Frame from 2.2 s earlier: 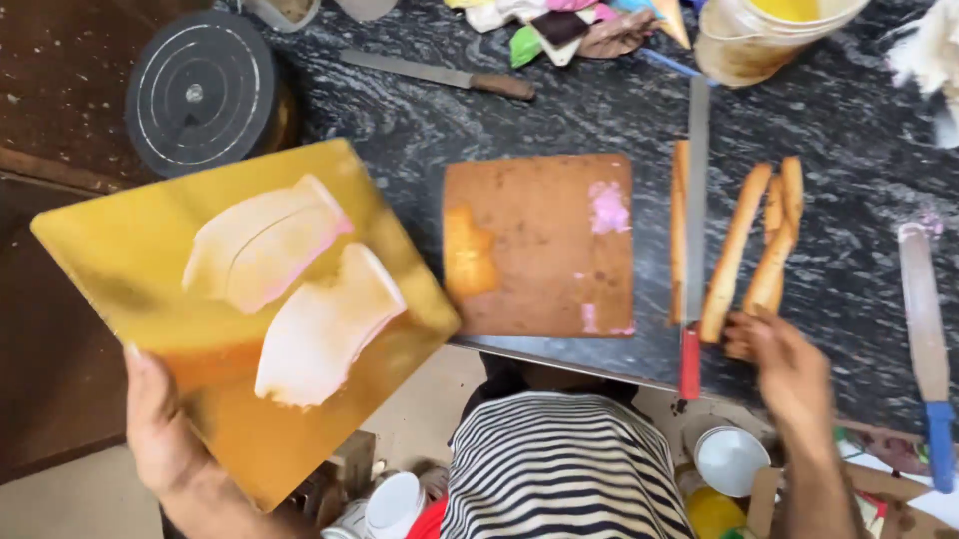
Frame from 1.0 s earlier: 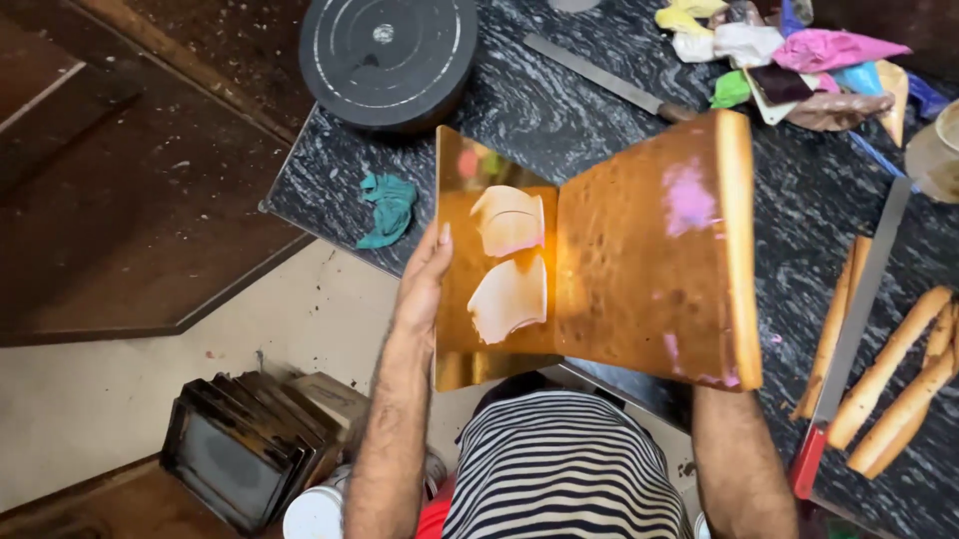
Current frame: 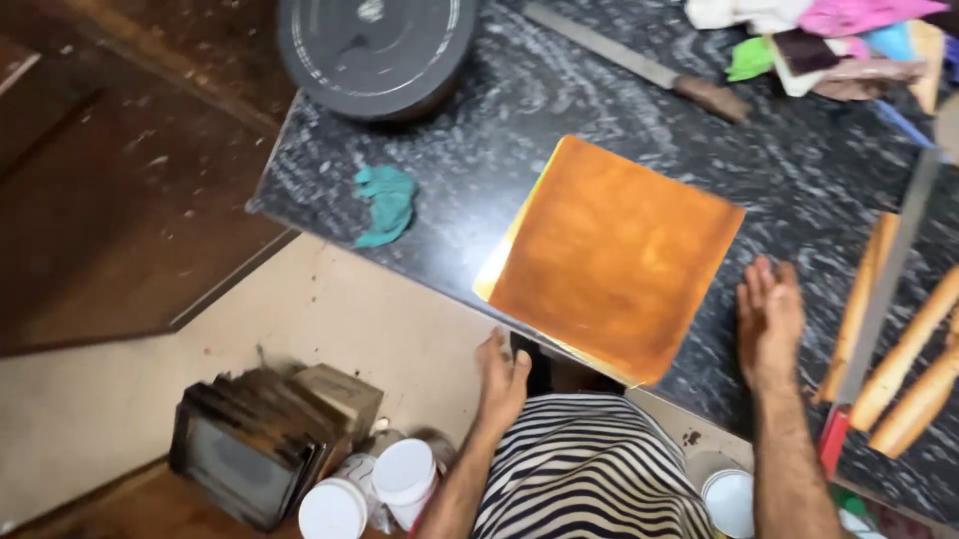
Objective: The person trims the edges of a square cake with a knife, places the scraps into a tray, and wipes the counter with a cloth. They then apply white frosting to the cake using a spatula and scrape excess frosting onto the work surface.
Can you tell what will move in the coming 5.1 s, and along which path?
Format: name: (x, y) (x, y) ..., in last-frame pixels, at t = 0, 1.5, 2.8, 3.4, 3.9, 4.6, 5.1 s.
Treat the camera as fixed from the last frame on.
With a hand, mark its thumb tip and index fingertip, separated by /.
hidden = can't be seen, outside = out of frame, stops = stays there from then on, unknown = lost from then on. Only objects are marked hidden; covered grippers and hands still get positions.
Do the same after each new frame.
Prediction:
square sponge cake: (616, 258) (684, 268) (590, 260) (657, 279) (622, 269) (601, 252) (601, 252)
gold square cake board: (494, 273) (573, 290) (677, 170) (545, 296) (611, 306) (710, 322) (710, 322)
long red-handled knife: (880, 307) (880, 307) (880, 307) (880, 307) (880, 307) (912, 334) (742, 271)
left hand: (509, 344)/(494, 321) (662, 196)/(625, 141) (535, 304)/(496, 258) (509, 240)/(511, 204) (581, 236)/(526, 186) (728, 291)/(717, 222) (713, 255)/(715, 212)
right hand: (775, 279)/(783, 257) (880, 313)/(905, 290) (694, 309)/(718, 262) (750, 236)/(759, 186) (619, 259)/(663, 201) (860, 479)/(911, 452) (719, 426)/(732, 431)

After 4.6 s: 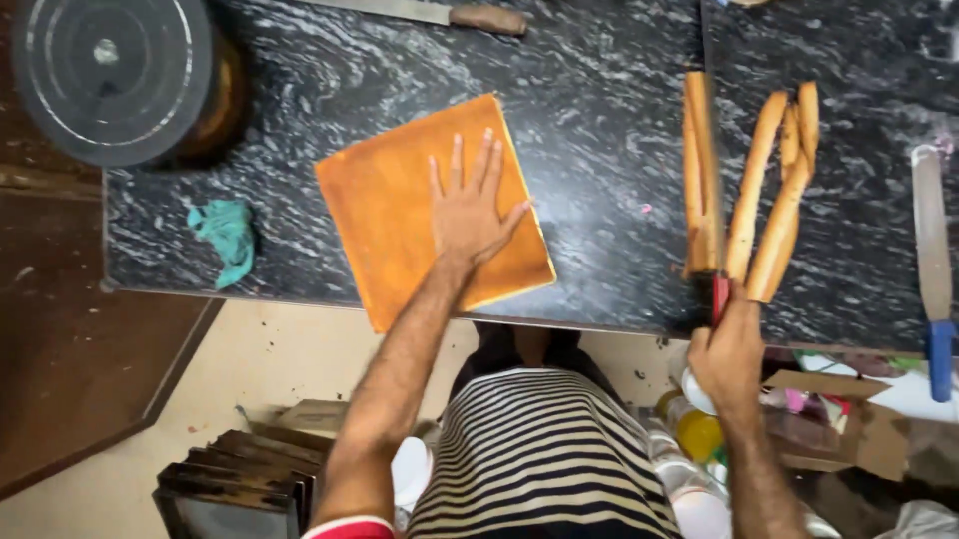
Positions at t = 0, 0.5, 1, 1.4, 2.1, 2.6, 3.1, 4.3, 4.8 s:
square sponge cake: (433, 210) (433, 210) (433, 210) (433, 210) (433, 210) (433, 210) (445, 210) (424, 187) (330, 251)
gold square cake board: (536, 225) (536, 225) (536, 225) (536, 225) (536, 225) (536, 225) (542, 204) (354, 198) (211, 272)
long red-handled knife: (715, 180) (553, 181) (538, 216) (541, 223) (531, 186) (546, 253) (661, 181) stops
left hand: (528, 203)/(492, 142) (509, 174)/(493, 133) (517, 181)/(505, 144) (520, 182)/(507, 146) (523, 184)/(511, 146) (522, 177)/(511, 139) (391, 283)/(344, 259) (377, 186)/(416, 166) (307, 283)/(358, 251)
right hand: (705, 327)/(732, 285) (575, 329)/(589, 329) (568, 337)/(585, 335) (570, 333)/(584, 331) (557, 303)/(571, 301) (581, 361)/(592, 356) (603, 287)/(630, 248) (554, 177)/(577, 122) (436, 253)/(438, 171)

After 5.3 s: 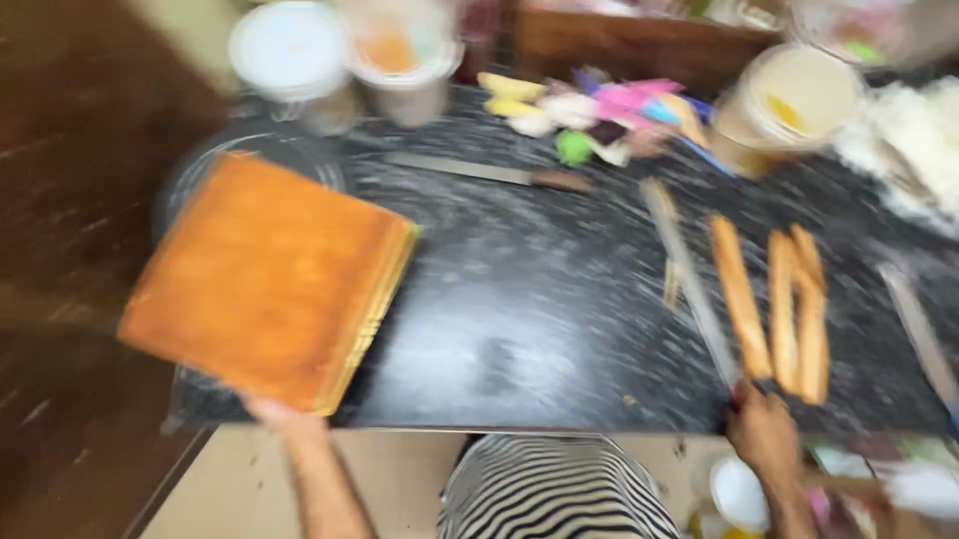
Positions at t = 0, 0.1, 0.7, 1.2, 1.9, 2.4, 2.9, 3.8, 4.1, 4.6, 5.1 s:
square sponge cake: (262, 281) (283, 248) (406, 226) stops
gold square cake board: (375, 322) (384, 293) (453, 248) stops
long red-handled knife: (698, 299) (714, 313) (806, 349) (912, 388) (780, 319) (782, 260) (722, 259) (721, 345) (720, 371) (738, 289) (552, 454)
metal tray of cake scraps: hidden hidden hidden hidden hidden hidden hidden (401, 415) (396, 413) (454, 473) (516, 476)
bunch of cake edge strips: (776, 307) (776, 307) (776, 307) (810, 306) (668, 300) (656, 323) (656, 323) (656, 323) (662, 333) (607, 298) (505, 438)
left hand: (230, 378)/(254, 336) (238, 350)/(263, 305) (457, 350)/(454, 347) (862, 315)/(767, 278) (603, 289)/(609, 266) (547, 299)/(531, 290) (521, 402)/(489, 391) (432, 412)/(422, 418) (437, 404)/(416, 402) (472, 531)/(466, 521) (520, 517)/(508, 501)
right hand: (737, 408)/(748, 382) (745, 424)/(756, 396) (826, 465)/(827, 439) (929, 482)/(941, 482) (810, 373)/(804, 355) (813, 323)/(811, 306) (754, 283)/(737, 266) (843, 428)/(843, 408) (721, 416)/(729, 393) (763, 332)/(761, 314) (638, 467)/(625, 454)

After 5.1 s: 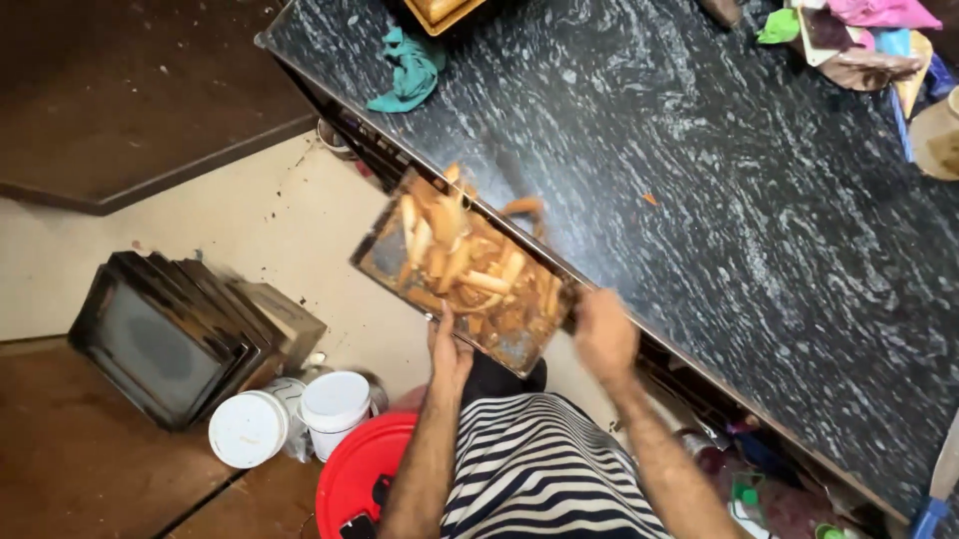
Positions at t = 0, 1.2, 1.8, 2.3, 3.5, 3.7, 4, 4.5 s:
long red-handled knife: (517, 247) (770, 213) (496, 273) (620, 342) (751, 341) (582, 201) (309, 146) (557, 272)
teal cloth: (408, 72) (408, 72) (408, 72) (408, 72) (314, 172) (296, 190) (363, 203) (311, 89)
metal tray of cake scraps: (468, 273) (427, 243) (404, 220) (413, 205) (443, 219) stops
bunch of cake edge strips: (479, 240) (420, 237) (393, 221) hidden hidden hidden hidden hidden
left hand: (447, 305)/(445, 293) (401, 293)/(408, 281) (376, 272)/(383, 260) (412, 201)/(410, 200) (265, 124)/(306, 136) (275, 160)/(302, 155) (356, 185)/(363, 180) (288, 50)/(311, 66)
right hand: (582, 305)/(579, 288) (784, 261)/(786, 243) (566, 325)/(533, 291) (664, 419)/(663, 409) (682, 398)/(713, 388) (560, 290)/(584, 249) (372, 228)/(371, 172) (598, 330)/(604, 309)

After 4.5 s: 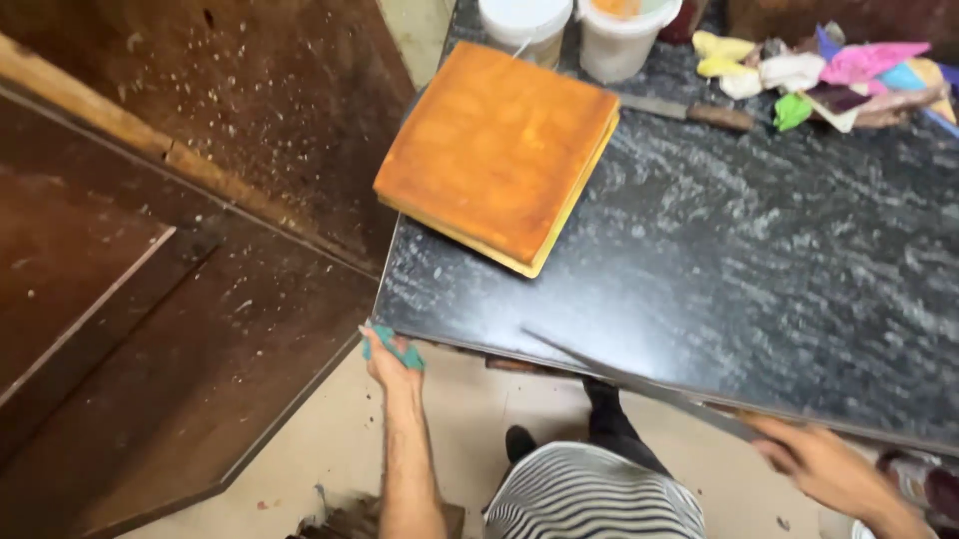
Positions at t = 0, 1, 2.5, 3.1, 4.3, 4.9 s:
square sponge cake: (498, 153) (474, 172) (741, 268) stops
gold square cake board: (574, 202) (553, 199) (832, 371) stops
long red-handled knife: (674, 398) (765, 131) stops
teal cloth: (394, 347) (720, 284) (918, 380) (808, 363) (791, 365) (817, 357)
left hand: (366, 329)/(386, 330) (401, 242)/(427, 216) (858, 401)/(823, 370) (814, 343)/(791, 319) (798, 341)/(768, 328) (825, 330)/(800, 305)
right hand: (755, 449)/(744, 420) (706, 287)/(689, 262) outside outside outside outside

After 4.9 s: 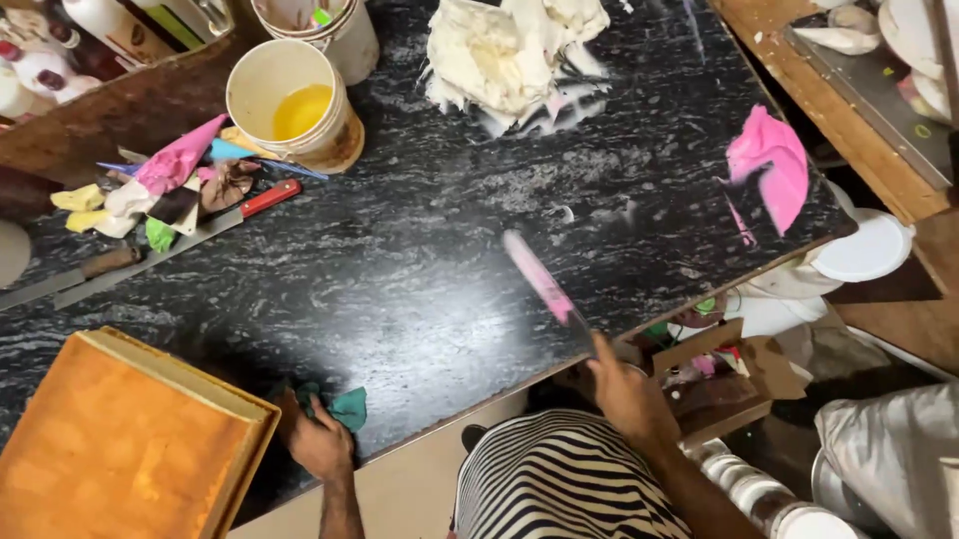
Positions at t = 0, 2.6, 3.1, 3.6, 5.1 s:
square sponge cake: (127, 449) (127, 449) (127, 449) hidden (155, 441)
gold square cake board: (255, 472) (255, 472) (255, 472) hidden (286, 434)
teal cloth: (339, 407) (316, 461) hidden hidden hidden
blue-handled spatula: (557, 302) (614, 295) (624, 260) (667, 278) (503, 369)
left hand: (316, 394)/(289, 386) (287, 478)/(299, 495) unknown
right hand: (609, 361)/(614, 330) (653, 348)/(637, 307) (633, 354)/(622, 303) (685, 354)/(690, 316) (546, 396)/(542, 401)

